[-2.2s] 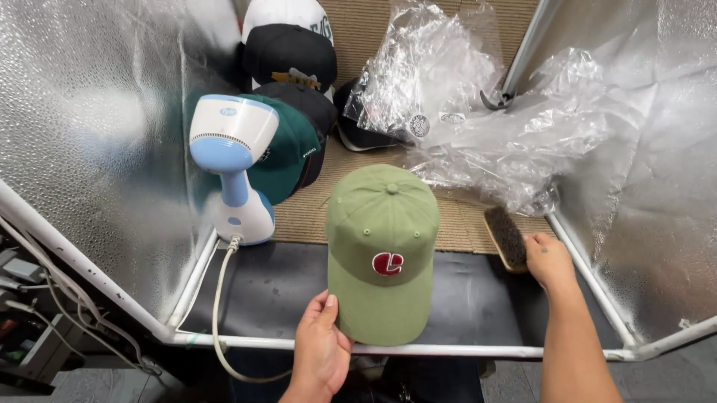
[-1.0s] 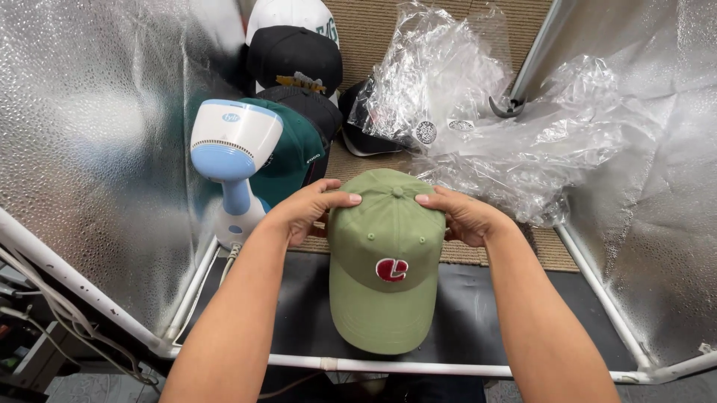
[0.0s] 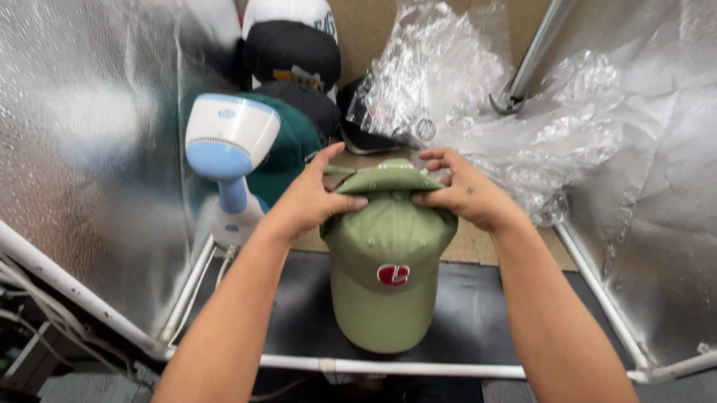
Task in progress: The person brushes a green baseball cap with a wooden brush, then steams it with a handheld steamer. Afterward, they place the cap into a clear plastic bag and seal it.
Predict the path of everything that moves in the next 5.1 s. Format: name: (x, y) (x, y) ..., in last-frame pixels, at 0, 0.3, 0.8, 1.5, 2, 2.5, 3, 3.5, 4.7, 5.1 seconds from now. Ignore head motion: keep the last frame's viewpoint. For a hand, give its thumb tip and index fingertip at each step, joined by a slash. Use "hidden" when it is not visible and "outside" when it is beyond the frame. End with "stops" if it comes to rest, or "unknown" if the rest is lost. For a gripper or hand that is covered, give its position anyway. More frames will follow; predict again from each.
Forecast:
green baseball cap with red logo: (388, 262) (394, 262) (393, 260) (391, 233) (389, 204) (396, 212) (390, 192) (366, 144) (374, 141) (375, 133)
black rounded hat form: hidden hidden hidden hidden (384, 286) (389, 283) (375, 241) (363, 205) (369, 202) (369, 202)
left hand: (373, 204)/(349, 144) (396, 202)/(385, 186) (409, 210)/(397, 197) (395, 126)/(382, 124) (333, 133)/(333, 143) (335, 149)/(330, 163) (322, 147)/(321, 172) (312, 122)/(308, 136) (367, 100)/(352, 76) (374, 105)/(354, 78)
right hand: (412, 204)/(419, 159) (410, 183)/(413, 177) (412, 189)/(415, 173) (443, 172)/(435, 147) (438, 156)/(434, 142) (443, 164)/(440, 172) (446, 173)/(416, 175) (418, 140)/(418, 147) (394, 121)/(408, 99) (448, 96)/(448, 80)

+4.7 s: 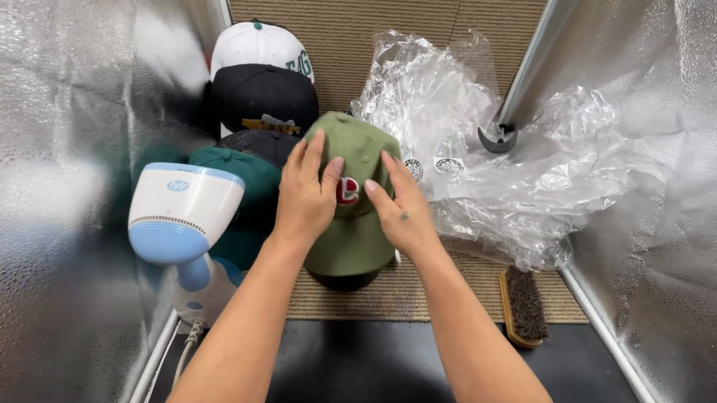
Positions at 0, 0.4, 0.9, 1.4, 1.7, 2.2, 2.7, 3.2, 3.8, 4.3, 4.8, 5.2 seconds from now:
wooden brush: (523, 307) (523, 307) (523, 307) (523, 307) (523, 307) (523, 307) (523, 307) (551, 294) stops
clear plastic bag with round sticker: (487, 201) (487, 201) (485, 192) (503, 149) (512, 93) (405, 241) (377, 368) (374, 396) (384, 398) outside outside outside
curved black plastic piece: (497, 139) (497, 139) (494, 145) (527, 89) hidden hidden hidden hidden (494, 142) stops
left hand: (338, 159)/(320, 131) (345, 164)/(321, 134) (458, 190)/(469, 183) (471, 112)/(467, 133) (466, 75)/(462, 97) (314, 376)/(311, 343) outside outside/(245, 396) (269, 309)/(268, 306) (251, 296)/(259, 304) (276, 291)/(271, 320) (277, 308)/(252, 296)
right hand: (369, 182)/(384, 153) (429, 150)/(427, 131) (511, 157)/(513, 157) (549, 80)/(550, 81) (561, 119)/(559, 123) (566, 181)/(534, 173) (503, 320)/(503, 300) (522, 317)/(541, 304) (517, 358)/(526, 316) (523, 350)/(551, 310) (359, 339)/(375, 295) (371, 291)/(373, 289)

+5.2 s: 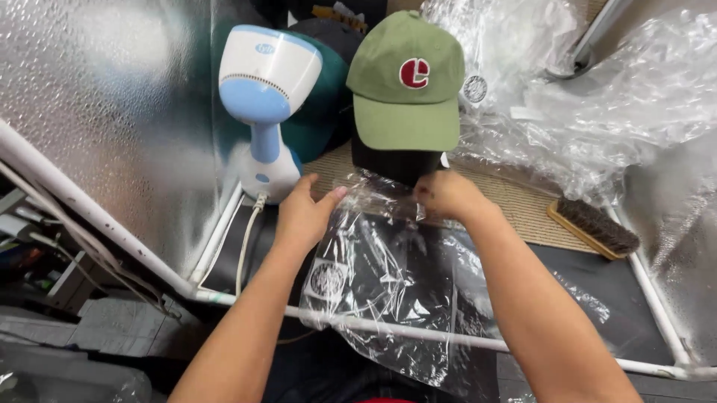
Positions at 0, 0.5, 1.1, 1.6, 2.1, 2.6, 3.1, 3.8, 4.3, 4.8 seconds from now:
clear plastic bag with round sticker: (403, 285) (418, 293) (430, 282) (424, 288) (441, 277) (429, 275) (446, 276) (478, 299) (448, 276) (502, 313)
left hand: (340, 188)/(314, 179) (338, 315)/(324, 285) (273, 312)/(283, 307) (343, 302)/(340, 310) (405, 312)/(422, 266) (513, 284)/(519, 238) (513, 275)/(522, 232) (390, 218)/(348, 185) (326, 189)/(326, 185) (246, 343)/(236, 307)
right hand: (420, 196)/(420, 196) (336, 383)/(365, 336) (393, 360)/(407, 342) (493, 340)/(490, 305) (541, 211)/(538, 219) (582, 237)/(583, 230) (583, 253)/(590, 228) (586, 262)/(587, 227) (578, 227)/(580, 213) (671, 240)/(684, 236)

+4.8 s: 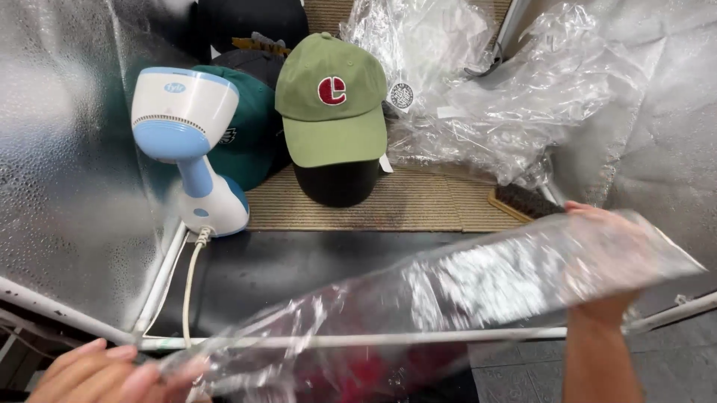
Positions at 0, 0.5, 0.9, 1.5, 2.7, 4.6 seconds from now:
green baseball cap with red logo: (332, 101) (332, 101) (332, 101) (332, 101) (332, 101) (557, 98)
clear plastic bag with round sticker: (420, 308) (359, 238) (359, 213) (378, 292) (371, 286) (357, 274)
left hand: (163, 389)/(148, 354) (219, 154)/(205, 162) (201, 193)/(212, 197) (244, 329)/(225, 338) (464, 240)/(496, 212) (452, 216)/(468, 209)
right hand: (569, 210)/(578, 205) (492, 144)/(492, 145) (487, 145)/(493, 143) (506, 271)/(509, 264) (509, 231)/(505, 245) (659, 32)/(692, 9)

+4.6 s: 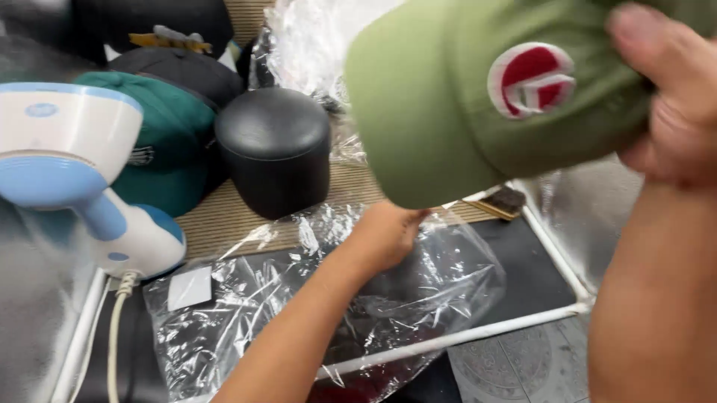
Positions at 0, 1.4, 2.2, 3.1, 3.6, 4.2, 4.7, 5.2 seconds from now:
green baseball cap with red logo: (510, 90) (416, 128) (387, 126) (470, 172) (580, 195) (574, 194) (536, 240) (446, 297)
clear plastic bag with round sticker: (319, 302) (338, 297) (338, 297) (338, 297) (339, 302) (337, 295) (339, 300) (359, 318)
left hand: (416, 222)/(431, 212) (393, 181)/(401, 171) (364, 178)/(386, 166) (438, 231)/(438, 211) (457, 246)/(492, 233) (462, 237)/(467, 240) (459, 205)/(462, 207) (496, 213)/(502, 198)
right hand: (614, 16)/outside (487, 101)/(495, 86) (490, 182)/(491, 180) (519, 177)/(526, 139) (614, 198)/(620, 174) (610, 202)/(615, 180) (576, 215)/(552, 184) (468, 277)/(455, 256)

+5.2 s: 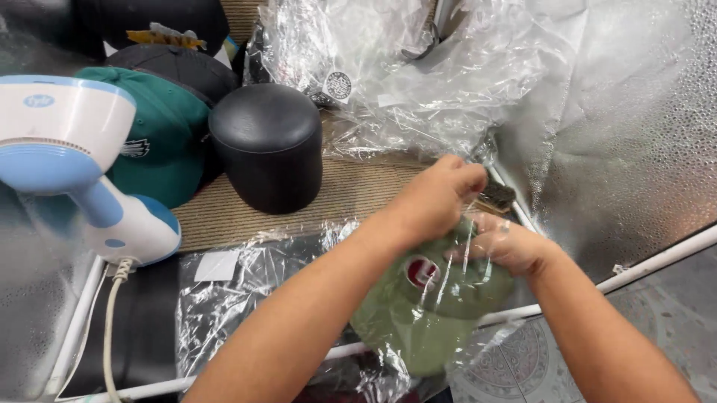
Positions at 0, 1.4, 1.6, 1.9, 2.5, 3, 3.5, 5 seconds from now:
green baseball cap with red logo: (431, 291) (280, 275) (284, 278) (284, 275) (282, 282) (268, 301) (268, 301) (302, 295)
clear plastic bag with round sticker: (336, 308) (324, 290) (347, 293) (353, 290) (362, 289) (364, 304) (374, 293) (394, 281)
left hand: (477, 208)/(482, 193) (447, 274)/(473, 251) (172, 284)/(161, 261) (159, 312)/(158, 302) (182, 310)/(172, 304) (357, 228)/(354, 200) (390, 207)/(386, 211) (400, 194)/(386, 203)
right hand: (447, 270)/(435, 249) (307, 252)/(302, 245) (299, 281)/(292, 283) (300, 273)/(289, 278) (289, 285)/(279, 282) (544, 343)/(487, 338) (522, 401)/(516, 382) (470, 382)/(438, 359)

